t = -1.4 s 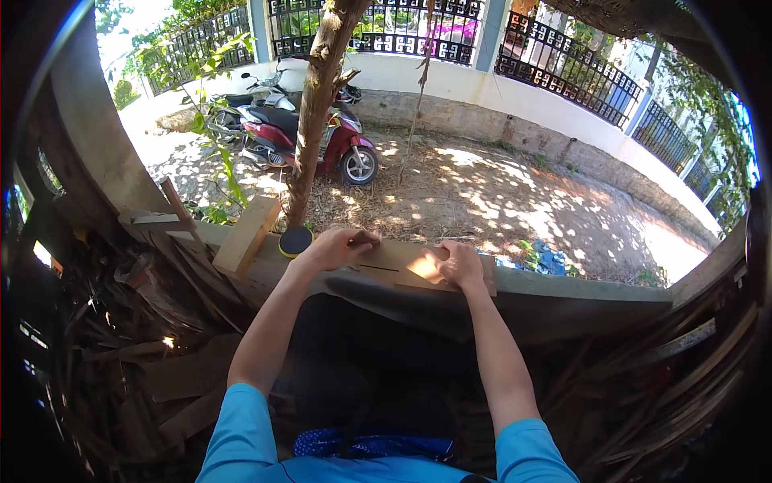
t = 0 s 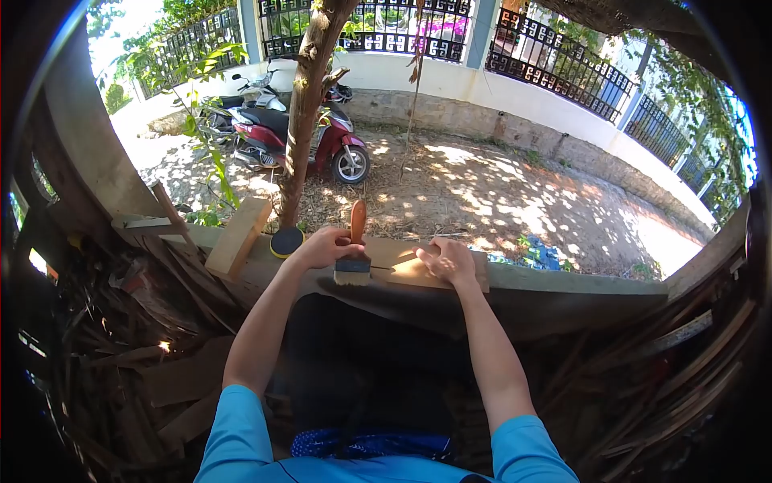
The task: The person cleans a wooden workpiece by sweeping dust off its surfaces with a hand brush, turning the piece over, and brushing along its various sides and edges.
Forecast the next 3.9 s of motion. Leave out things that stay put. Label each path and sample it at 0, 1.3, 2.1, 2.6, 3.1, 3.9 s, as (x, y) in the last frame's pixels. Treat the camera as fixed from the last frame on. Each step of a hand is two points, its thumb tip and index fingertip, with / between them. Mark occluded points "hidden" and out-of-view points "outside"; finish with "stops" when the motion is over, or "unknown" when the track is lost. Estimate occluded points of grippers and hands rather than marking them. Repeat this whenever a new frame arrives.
wooden-handled paint brush: (355, 248) (349, 235) (350, 242) (358, 233) (362, 241) (354, 229)
left hand: (360, 247)/(360, 242) (351, 239)/(357, 225) (353, 246)/(356, 233) (360, 239)/(362, 231) (360, 247)/(356, 244) (358, 232)/(351, 231)

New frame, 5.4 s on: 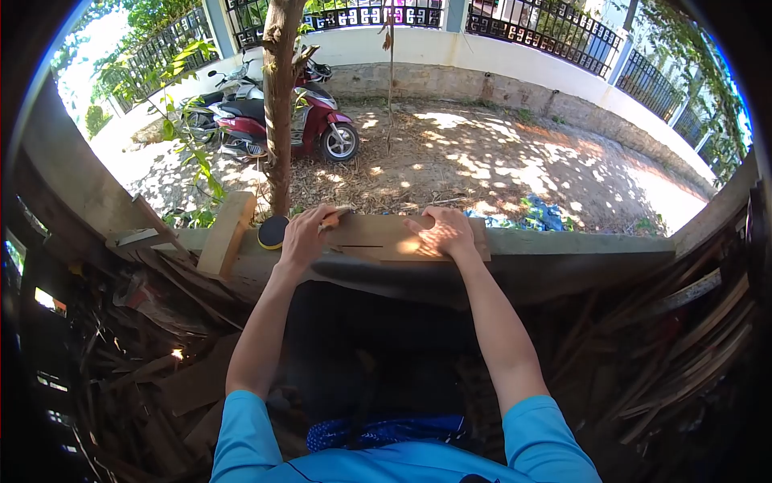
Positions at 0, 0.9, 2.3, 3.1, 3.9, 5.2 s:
wooden-handled paint brush: (332, 219) (350, 228) (371, 226) (387, 236) (392, 225) (389, 217)
left hand: (335, 218)/(332, 211) (349, 237)/(347, 225) (372, 233)/(378, 223) (390, 240)/(386, 233) (395, 229)/(392, 222) (388, 234)/(383, 224)

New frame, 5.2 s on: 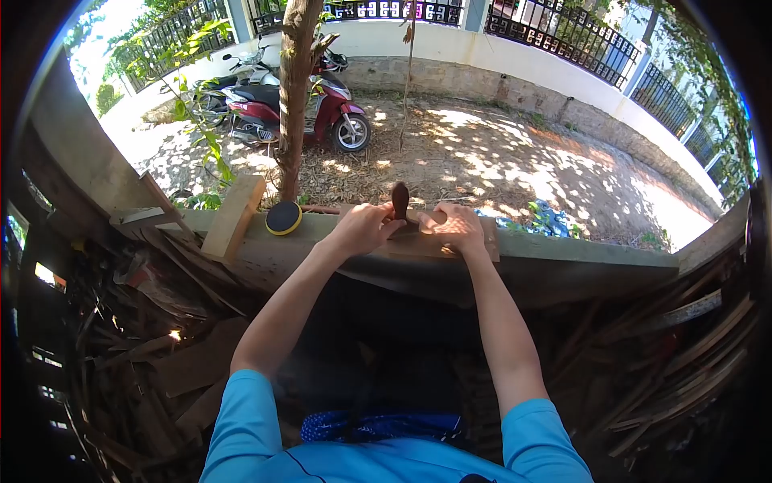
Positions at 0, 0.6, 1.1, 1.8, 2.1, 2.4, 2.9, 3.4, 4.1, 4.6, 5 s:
wooden-handled paint brush: (402, 210) (400, 206) (386, 195) (438, 201) (462, 190) (434, 214) (436, 209) (436, 210) (441, 204) stops
left hand: (399, 227)/(395, 217) (400, 212)/(393, 204) (390, 202)/(384, 188) (426, 206)/(421, 198) (382, 192)/(368, 201) (380, 194)/(367, 203) (380, 197)/(367, 203) (378, 196)/(368, 201) stops
right hand: (420, 216)/(437, 215) (421, 217)/(438, 214) (420, 216)/(438, 215) (430, 221)/(437, 208) (449, 196)/(453, 195) (430, 225)/(429, 218) (427, 216)/(427, 209) (426, 218)/(426, 209) (429, 216)/(435, 211) (436, 211)/(439, 206) (439, 212)/(438, 202)

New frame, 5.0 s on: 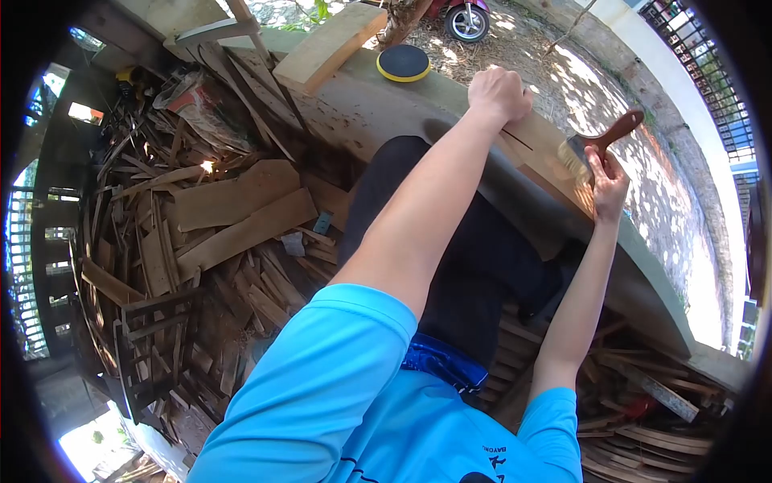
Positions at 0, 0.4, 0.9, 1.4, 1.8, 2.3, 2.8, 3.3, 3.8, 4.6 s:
wooden-handled paint brush: (596, 145) (581, 157) (598, 157) (617, 159) (594, 171) (622, 164) (610, 167) (606, 168) (619, 170) (616, 176)
right hand: (589, 155)/(591, 144) (573, 170)/(575, 165) (592, 166)/(597, 161) (608, 162)/(613, 162) (588, 181)/(587, 172) (614, 169)/(618, 166) (606, 176)/(606, 167) (602, 176)/(603, 168) (613, 177)/(615, 169) (611, 185)/(615, 182)

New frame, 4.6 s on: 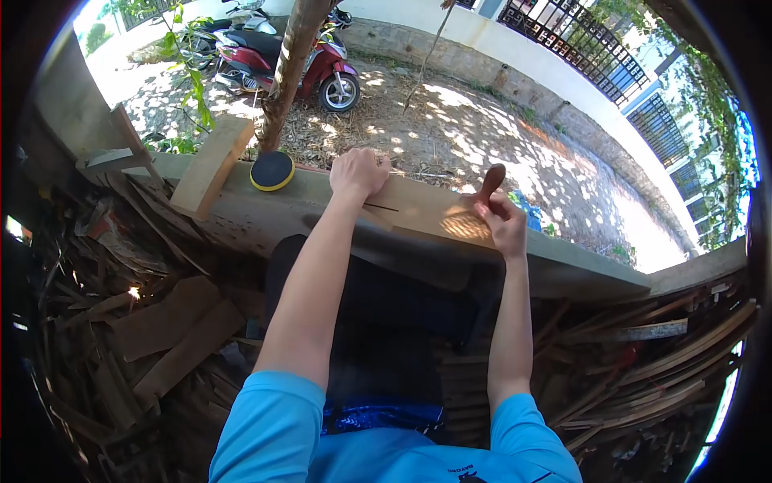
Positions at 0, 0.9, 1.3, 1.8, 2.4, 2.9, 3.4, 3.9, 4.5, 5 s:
wooden-handled paint brush: (482, 197) (487, 229) (518, 205) (512, 195) (517, 216) (498, 242) (520, 228) (511, 207) (503, 190) (488, 187)
right hand: (481, 207)/(483, 202) (481, 239)/(482, 227) (509, 206)/(514, 203) (502, 201)/(507, 197) (509, 222)/(511, 213) (497, 248)/(498, 238) (510, 234)/(513, 225) (507, 214)/(508, 206) (489, 194)/(491, 183) (474, 193)/(476, 185)

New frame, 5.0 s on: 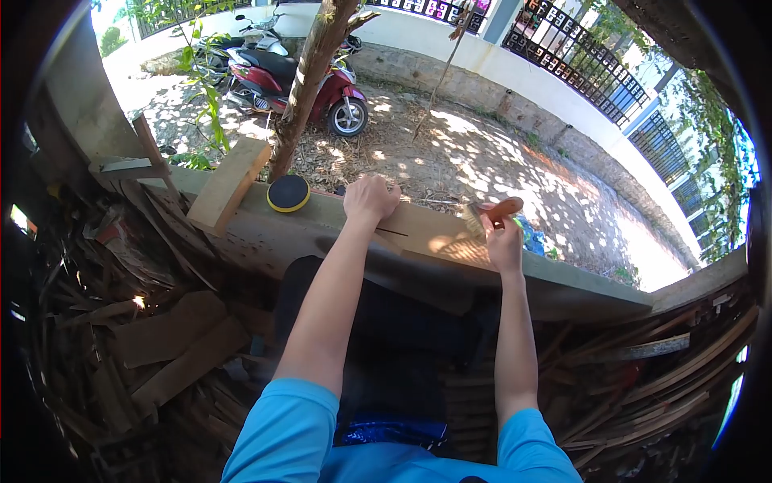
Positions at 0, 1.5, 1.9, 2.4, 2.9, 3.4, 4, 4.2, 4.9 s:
wooden-handled paint brush: (492, 214) (474, 211) (478, 217) (482, 217) (481, 219) (477, 220) (461, 235) (473, 221) (470, 225)
right hand: (479, 220)/(481, 211) (468, 216)/(469, 211) (471, 217)/(472, 208) (479, 214)/(478, 207) (483, 213)/(480, 210) (477, 217)/(472, 214) (463, 226)/(460, 222) (470, 219)/(467, 222) (470, 215)/(467, 218)

